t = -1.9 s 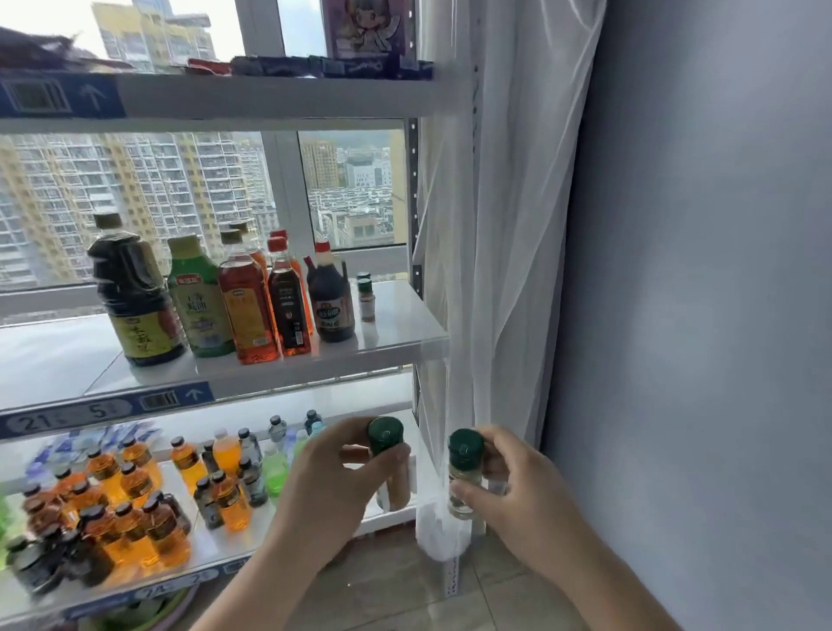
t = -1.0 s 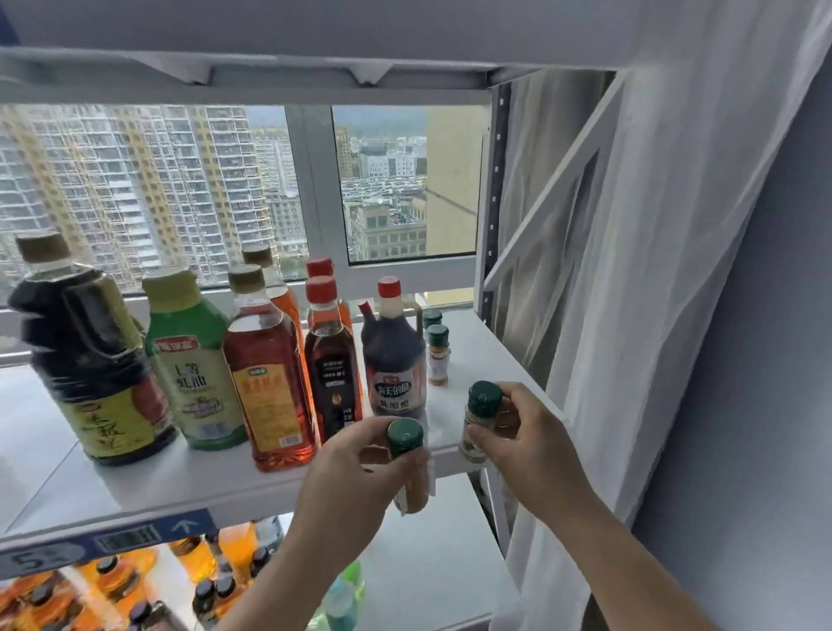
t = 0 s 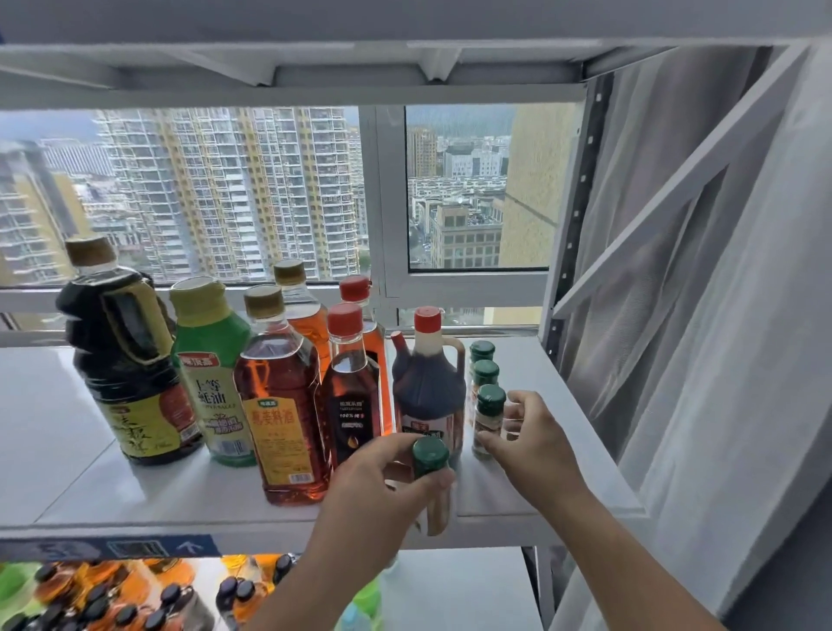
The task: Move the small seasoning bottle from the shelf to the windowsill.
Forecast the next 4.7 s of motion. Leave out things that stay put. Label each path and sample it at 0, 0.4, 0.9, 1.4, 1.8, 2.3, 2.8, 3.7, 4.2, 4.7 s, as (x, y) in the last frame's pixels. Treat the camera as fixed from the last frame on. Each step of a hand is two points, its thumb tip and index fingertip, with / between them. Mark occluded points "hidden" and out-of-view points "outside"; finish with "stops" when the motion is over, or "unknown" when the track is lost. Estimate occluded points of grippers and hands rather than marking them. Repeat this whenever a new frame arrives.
small dark-green-capped seasoning bottle: (433, 485) (481, 484) (501, 474) (494, 448) (494, 439) stops
left hand: (446, 470)/(443, 451) (495, 472)/(486, 451) (489, 452)/(476, 445) (440, 465)/(442, 473) (433, 469)/(435, 480) (422, 475)/(425, 487) (419, 502)/(421, 507) outside unknown
right hand: (478, 434)/(502, 398) (465, 523)/(485, 476) (488, 491)/(502, 471) (482, 466)/(499, 439) (481, 455)/(500, 433) (478, 450)/(499, 425) (496, 480)/(527, 449) outside unknown

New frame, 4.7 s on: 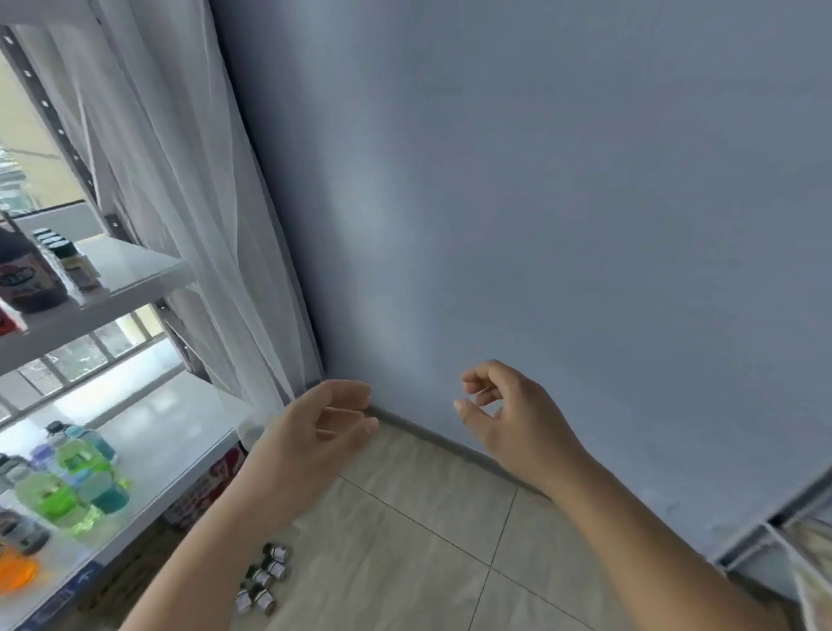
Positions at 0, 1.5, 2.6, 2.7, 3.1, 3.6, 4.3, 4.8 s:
left hand: (371, 420)/(373, 394) outside outside outside outside outside outside outside
right hand: (459, 399)/(464, 382) outside outside outside outside outside outside outside

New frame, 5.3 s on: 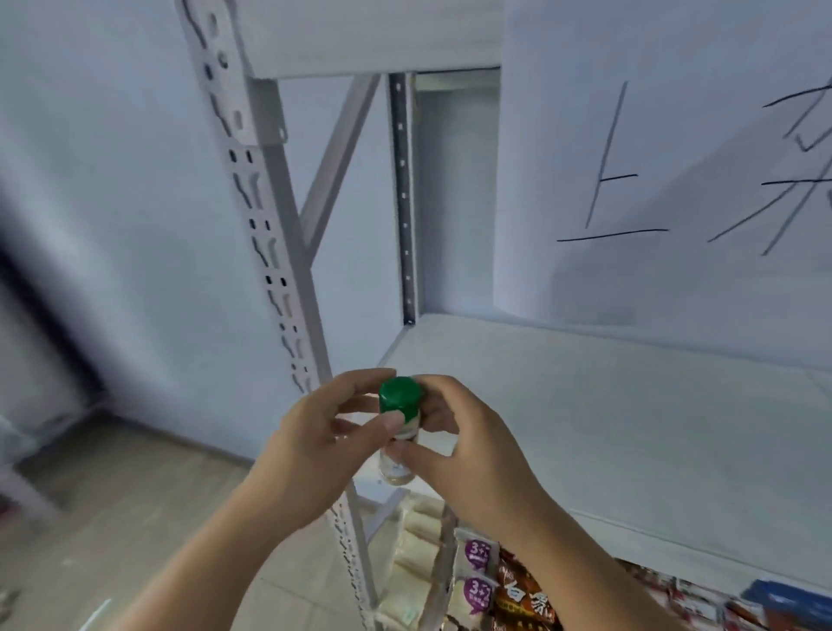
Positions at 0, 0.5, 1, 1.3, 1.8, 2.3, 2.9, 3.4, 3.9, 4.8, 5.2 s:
small bright-green-capped seasoning bottle: (399, 429) outside outside outside outside outside outside outside outside outside outside
left hand: (399, 413)/(400, 376) outside outside outside outside outside outside outside outside outside outside
right hand: (383, 439)/(400, 387) outside outside outside outside outside outside outside outside outside outside

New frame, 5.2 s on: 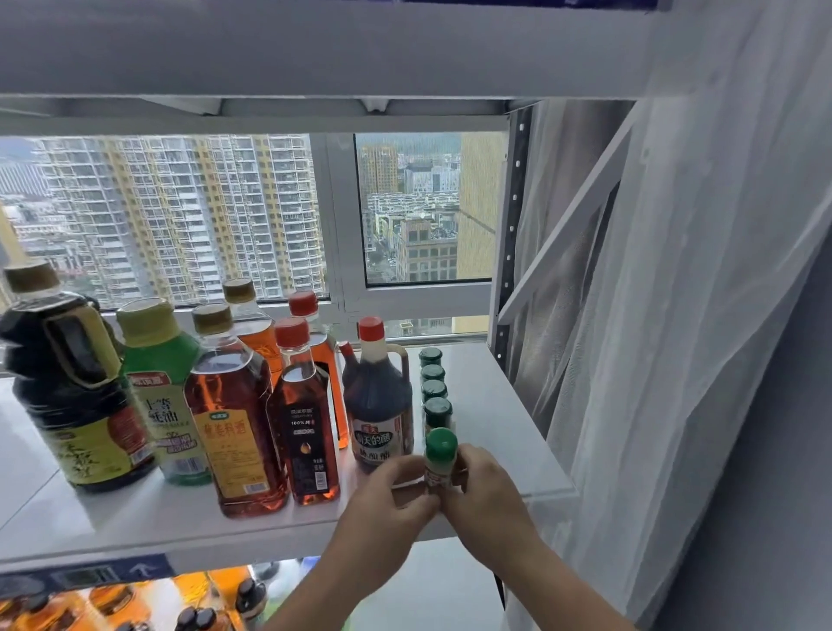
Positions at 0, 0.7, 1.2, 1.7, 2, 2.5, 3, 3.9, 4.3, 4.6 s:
left hand: (434, 499)/(431, 464) (437, 503)/(425, 465) (410, 584)/(404, 559) outside outside outside outside outside outside outside
right hand: (433, 473)/(437, 466) (444, 476)/(469, 451) (460, 545)/(465, 529) outside outside outside outside outside outside outside

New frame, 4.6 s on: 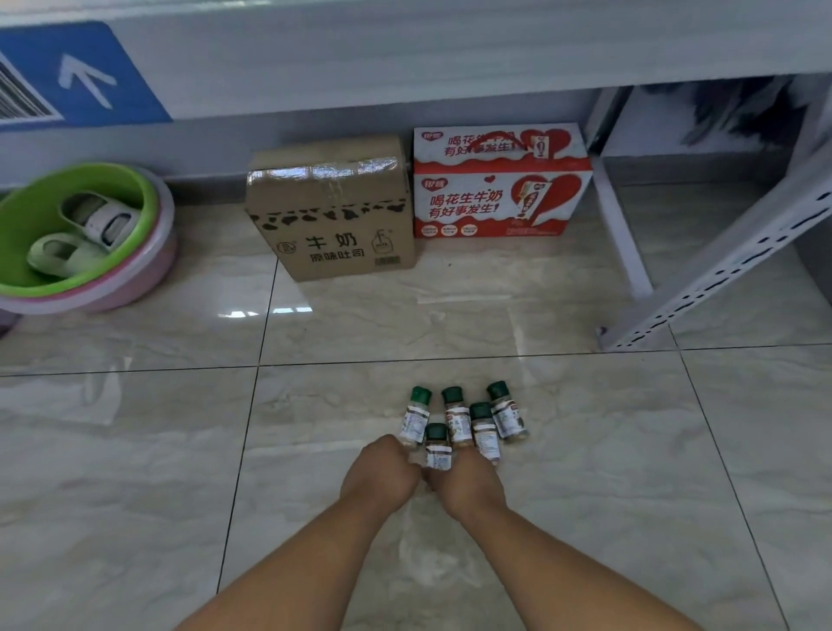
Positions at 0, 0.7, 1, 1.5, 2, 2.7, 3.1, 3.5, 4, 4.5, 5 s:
small dark-green-capped bottle of brown seasoning: (438, 450) (436, 452) (434, 462) (455, 461) (497, 418) hidden hidden hidden hidden hidden hidden
small bright-green-capped seasoning bottle: (416, 416) (416, 416) (402, 413) (416, 418) (456, 439) hidden hidden hidden hidden hidden hidden
left hand: (414, 463)/(403, 458) (394, 472)/(387, 460) (403, 449)/(391, 448) (413, 432)/(397, 428) (465, 452)/(437, 464) unknown
right hand: (420, 469)/(434, 459) (426, 469)/(446, 457) (427, 487)/(430, 477) (445, 493)/(447, 471) (488, 448)/(490, 427) unknown

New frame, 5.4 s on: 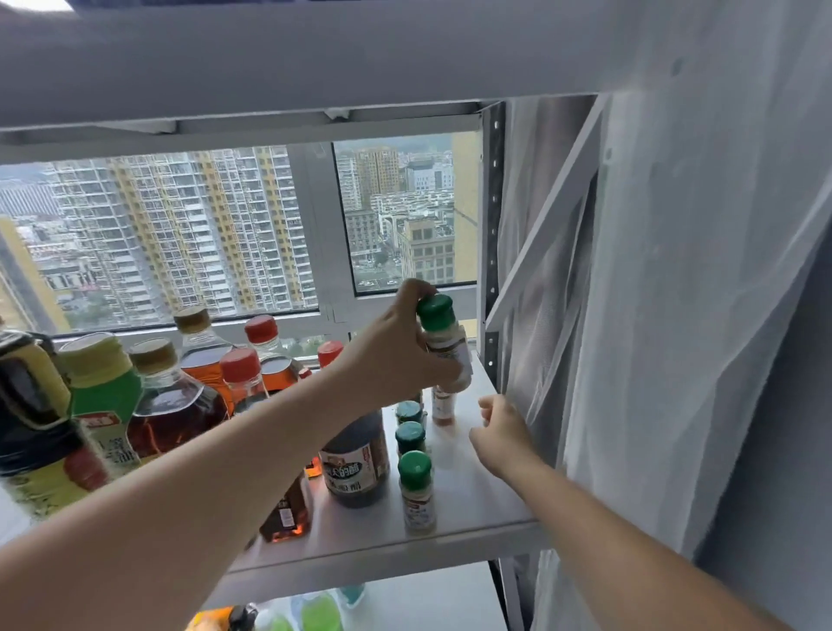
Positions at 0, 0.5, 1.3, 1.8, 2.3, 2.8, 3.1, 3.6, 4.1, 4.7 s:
small bright-green-capped seasoning bottle: (446, 343) (458, 372) (453, 411) (452, 413) (452, 413) (452, 413) hidden hidden hidden hidden
left hand: (459, 369)/(440, 310) (470, 364)/(446, 359) (454, 412)/(444, 386) (465, 363)/(455, 350) (392, 625)/(386, 617) outside outside outside outside outside
right hand: (480, 433)/(483, 403) (496, 445)/(500, 422) (524, 474)/(531, 451) (509, 485)/(514, 464) (453, 605)/(455, 587) outside outside outside outside outside

